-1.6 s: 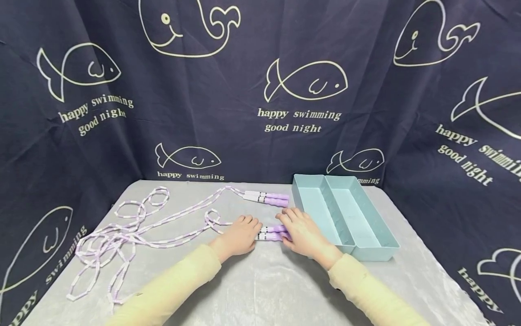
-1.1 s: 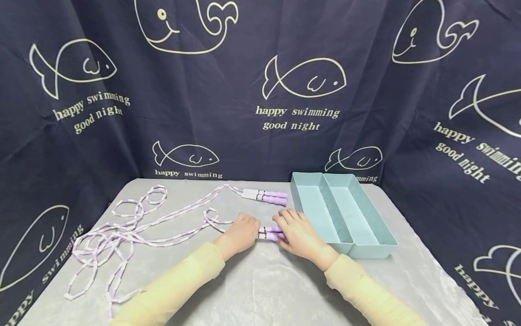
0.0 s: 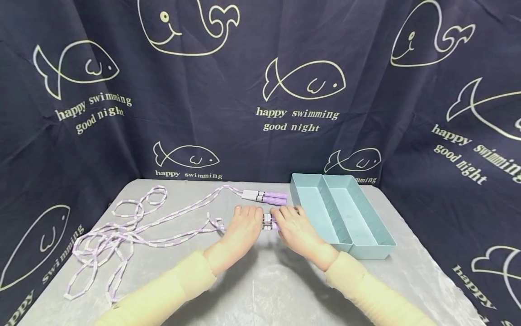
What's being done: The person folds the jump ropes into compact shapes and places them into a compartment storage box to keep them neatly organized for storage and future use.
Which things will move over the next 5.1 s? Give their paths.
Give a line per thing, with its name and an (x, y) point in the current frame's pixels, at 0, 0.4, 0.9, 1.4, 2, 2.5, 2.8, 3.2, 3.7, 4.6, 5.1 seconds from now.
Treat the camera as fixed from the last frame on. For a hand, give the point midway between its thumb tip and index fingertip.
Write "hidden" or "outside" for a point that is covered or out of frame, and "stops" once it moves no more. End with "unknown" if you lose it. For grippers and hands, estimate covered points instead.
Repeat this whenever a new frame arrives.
purple and white beaded jump rope: (267, 222) (269, 222) (269, 222) (272, 213) (284, 192) (302, 171) (305, 172) (298, 181) (287, 193) (271, 208) (271, 212)
left hand: (262, 218) (262, 219) (263, 218) (262, 216) (242, 226) (235, 233) (234, 237) (237, 236) (247, 219) (266, 185) (269, 174)
right hand: (281, 221) (285, 214) (286, 214) (295, 204) (310, 184) (330, 171) (333, 171) (326, 176) (316, 184) (293, 193) (289, 198)

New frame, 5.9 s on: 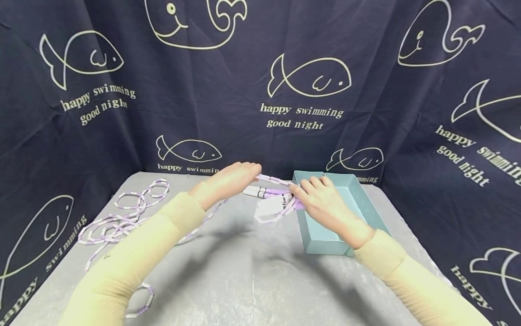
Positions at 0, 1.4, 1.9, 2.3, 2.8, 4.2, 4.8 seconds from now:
purple and white beaded jump rope: (281, 204) (290, 183) (290, 190) (288, 197) (280, 207) (278, 216) (277, 212)
left hand: (260, 180) (255, 233) (263, 232) (267, 211) (273, 181) (260, 175) (256, 184)
right hand: (302, 190) (316, 179) (314, 185) (311, 189) (304, 197) (300, 202) (299, 195)

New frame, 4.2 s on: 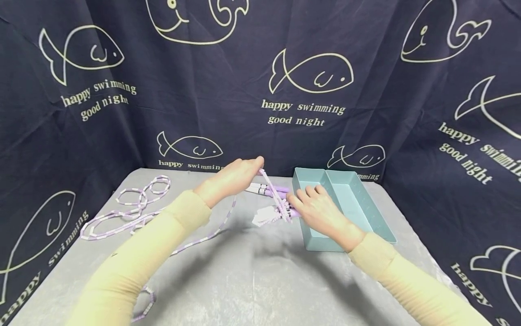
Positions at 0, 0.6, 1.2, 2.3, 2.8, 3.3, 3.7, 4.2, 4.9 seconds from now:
purple and white beaded jump rope: (279, 213) (278, 209) (292, 187) (290, 170) (289, 185) (284, 198) (277, 209) (269, 225) (265, 228)
left hand: (261, 172) (257, 181) (250, 186) (269, 229) (273, 216) (272, 188) (271, 173) (258, 168) (242, 171)
right hand: (301, 199) (300, 193) (317, 177) (316, 170) (312, 180) (304, 187) (298, 198) (287, 209) (284, 211)

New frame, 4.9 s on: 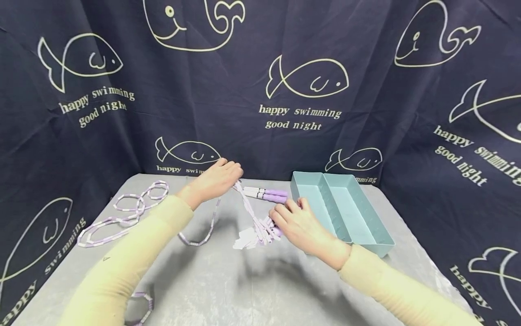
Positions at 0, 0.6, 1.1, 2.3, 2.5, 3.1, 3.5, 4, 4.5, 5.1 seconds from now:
purple and white beaded jump rope: (263, 232) (269, 219) (277, 196) (285, 173) (286, 173) (282, 188) (277, 201) (271, 219) (269, 232) (271, 236)
left hand: (240, 175) (235, 183) (243, 198) (260, 226) (261, 225) (266, 219) (264, 205) (261, 187) (258, 185) (251, 183)
right hand: (282, 215) (287, 205) (300, 190) (310, 179) (312, 178) (308, 187) (301, 198) (291, 206) (286, 213) (287, 212)

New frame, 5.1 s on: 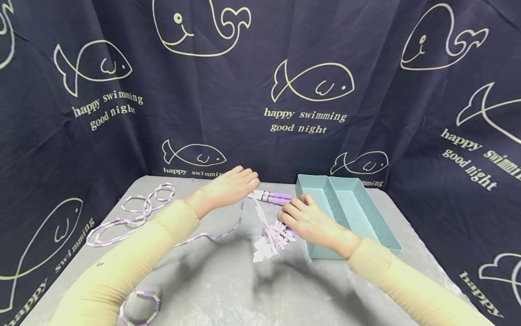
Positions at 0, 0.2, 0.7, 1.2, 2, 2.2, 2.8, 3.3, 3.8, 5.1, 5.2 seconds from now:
purple and white beaded jump rope: (275, 238) (275, 237) (281, 231) (283, 222) (296, 185) (300, 178) (299, 167) (298, 168) (294, 177) (275, 221) (274, 222)
left hand: (255, 185) (252, 185) (246, 184) (253, 186) (257, 202) (259, 205) (267, 216) (279, 222) (281, 213) (268, 182) (265, 181)
right hand: (291, 215) (291, 214) (296, 212) (297, 208) (314, 188) (316, 184) (317, 178) (320, 179) (321, 179) (296, 208) (295, 208)

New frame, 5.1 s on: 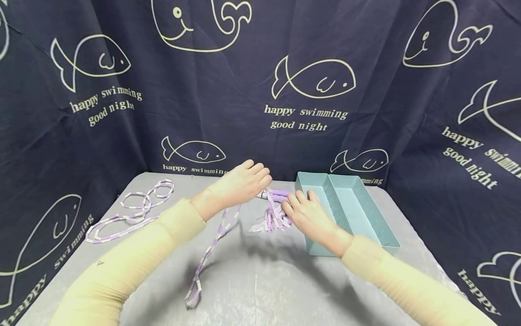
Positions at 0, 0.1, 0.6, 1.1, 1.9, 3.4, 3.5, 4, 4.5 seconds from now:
purple and white beaded jump rope: (275, 219) (274, 220) (273, 222) (275, 230) (285, 222) (305, 168) (306, 165) (302, 172) (302, 188)
left hand: (268, 180) (265, 179) (261, 179) (251, 176) (244, 177) (249, 217) (252, 224) (267, 236) (275, 227)
right hand: (296, 206) (295, 206) (292, 206) (291, 210) (297, 207) (323, 177) (324, 175) (324, 180) (327, 191)

